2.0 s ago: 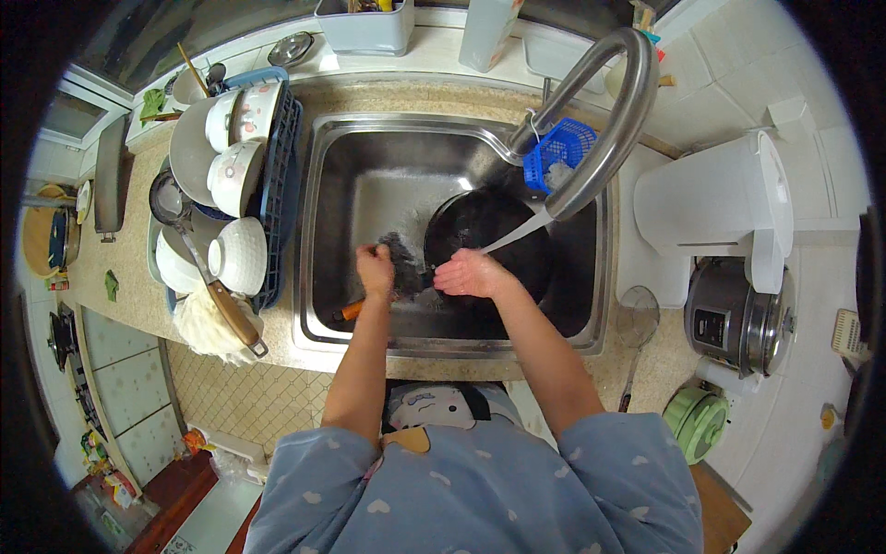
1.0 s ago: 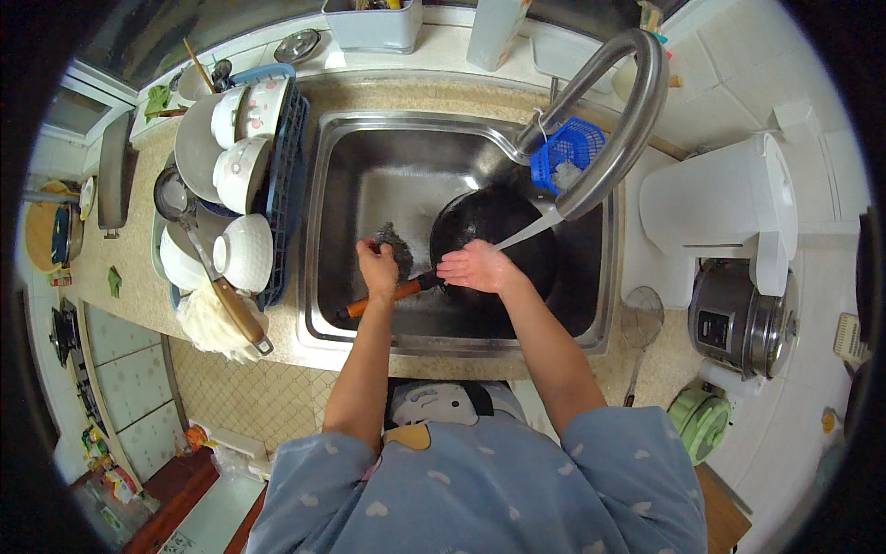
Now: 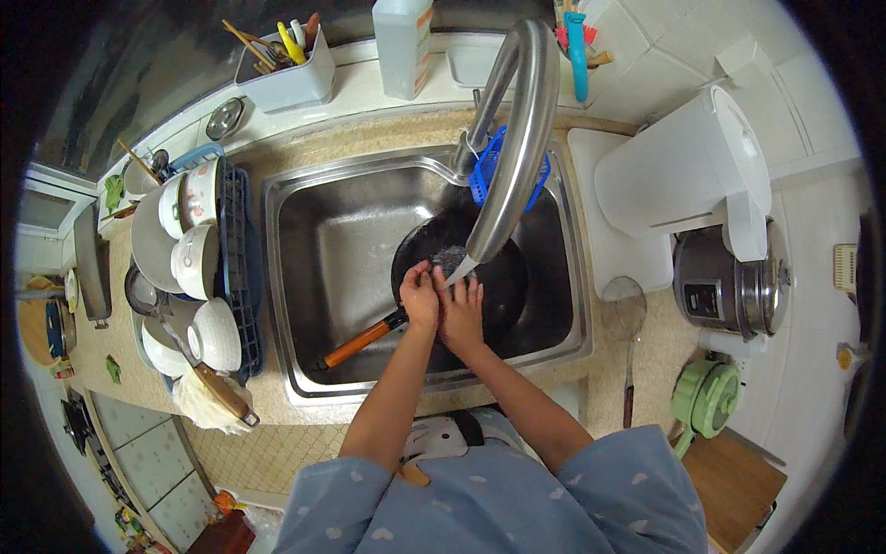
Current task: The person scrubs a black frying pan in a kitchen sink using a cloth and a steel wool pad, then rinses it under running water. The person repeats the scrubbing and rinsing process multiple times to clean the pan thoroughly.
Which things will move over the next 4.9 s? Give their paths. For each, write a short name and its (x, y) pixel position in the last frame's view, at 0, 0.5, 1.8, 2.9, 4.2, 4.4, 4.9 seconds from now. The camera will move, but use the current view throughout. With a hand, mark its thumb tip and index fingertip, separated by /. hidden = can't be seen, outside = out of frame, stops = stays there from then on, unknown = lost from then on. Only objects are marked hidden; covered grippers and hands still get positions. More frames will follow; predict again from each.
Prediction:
black frying pan with wooden handle: (458, 281) (460, 280) (442, 274) (435, 282) (432, 286) (428, 278) (415, 274)
steel wool pad: (450, 263) (511, 251) (426, 282) (494, 270) (517, 293) (523, 291) (512, 300)
left hand: (425, 269)/(426, 262) (420, 282)/(412, 268) (386, 283)/(400, 286) (389, 273)/(398, 283) (446, 341)/(435, 338) (432, 342)/(428, 341) (395, 341)/(396, 337)
right hand: (441, 303)/(444, 272) (504, 261)/(517, 243) (422, 330)/(411, 306) (484, 262)/(498, 263) (523, 267)/(521, 283) (522, 276)/(527, 276) (509, 287)/(514, 290)

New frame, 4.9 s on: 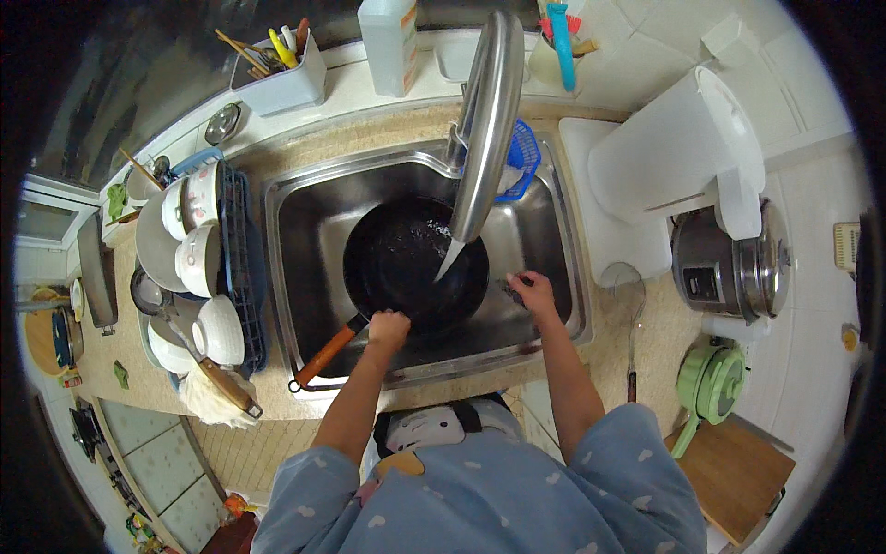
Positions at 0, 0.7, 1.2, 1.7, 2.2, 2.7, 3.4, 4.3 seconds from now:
steel wool pad: (512, 289) (500, 293) (527, 279) (525, 83) (462, 65) stops
small white dishcloth: (508, 177) (508, 177) (508, 177) (508, 177) (501, 177) (495, 176) (434, 257) (389, 334)
left hand: (398, 333)/(399, 329) (437, 273)/(441, 271) (420, 264)/(426, 257) (424, 269)/(427, 269) (423, 272)/(427, 266) (444, 264)/(436, 248) (409, 298)/(405, 282) (362, 296)/(355, 286)
right hand: (509, 277)/(514, 280) (503, 289)/(499, 285) (527, 273)/(523, 262) (526, 75)/(527, 66) (493, 141)/(501, 138) (510, 174)/(520, 171) (441, 269)/(427, 257) (399, 340)/(388, 333)

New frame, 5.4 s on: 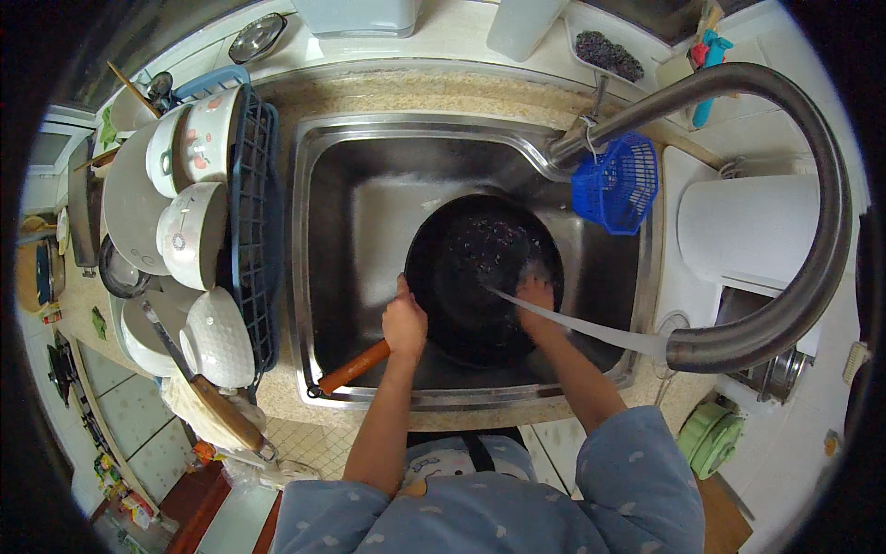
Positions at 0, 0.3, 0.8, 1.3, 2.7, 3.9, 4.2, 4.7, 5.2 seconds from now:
small white dishcloth: (534, 276) (422, 287) (439, 325) (515, 211) (438, 323) (383, 338) (391, 312) (450, 338) (503, 301)
left hand: (412, 296)/(400, 276) (412, 294)/(402, 276) (413, 295)/(402, 277) (411, 297)/(401, 279) (405, 281)/(414, 283) (380, 296)/(383, 308) (364, 303)/(367, 312) (435, 301)/(415, 307) (428, 309)/(415, 315)
right hand: (524, 294)/(524, 282) (424, 294)/(420, 269) (436, 328)/(426, 312) (506, 231)/(500, 221) (457, 325)/(449, 315) (389, 364)/(381, 354) (399, 340)/(394, 332) (454, 353)/(449, 348) (506, 308)/(504, 305)

